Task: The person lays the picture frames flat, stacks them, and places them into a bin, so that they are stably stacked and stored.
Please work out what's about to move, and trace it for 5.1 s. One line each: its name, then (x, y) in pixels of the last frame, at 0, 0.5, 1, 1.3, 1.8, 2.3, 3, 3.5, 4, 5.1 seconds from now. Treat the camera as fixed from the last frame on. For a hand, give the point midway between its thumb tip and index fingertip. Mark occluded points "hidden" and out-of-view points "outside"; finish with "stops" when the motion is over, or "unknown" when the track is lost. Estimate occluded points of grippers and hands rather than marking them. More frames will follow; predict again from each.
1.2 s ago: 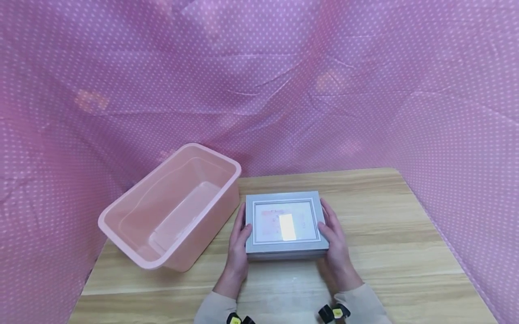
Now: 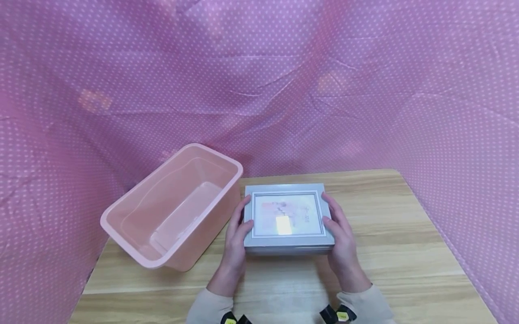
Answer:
stack of silver picture frames: (287, 218) (288, 212) (288, 208) (289, 202) (290, 195) (283, 188) (266, 177) (247, 170) (225, 169) (181, 172)
left hand: (244, 207) (246, 204) (246, 200) (244, 194) (242, 188) (232, 183) (209, 174) (184, 167) (159, 167) (113, 178)
right hand: (319, 203) (317, 199) (318, 193) (321, 186) (322, 174) (315, 160) (298, 143) (280, 132) (259, 129) (210, 130)

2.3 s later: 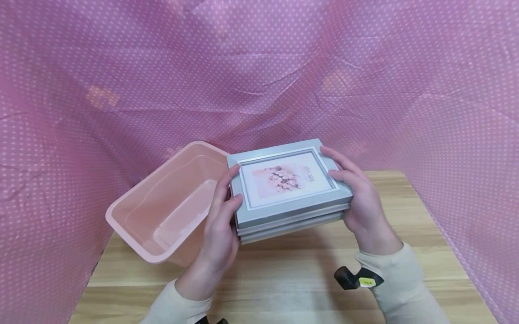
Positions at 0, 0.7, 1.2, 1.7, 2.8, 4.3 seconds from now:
stack of silver picture frames: (286, 187) (269, 175) (251, 168) (229, 167) (185, 169) (171, 184)
left hand: (235, 180) (213, 171) (189, 164) (164, 164) (120, 174) (124, 194)
right hand: (319, 159) (302, 142) (284, 131) (263, 127) (215, 128) (189, 148)

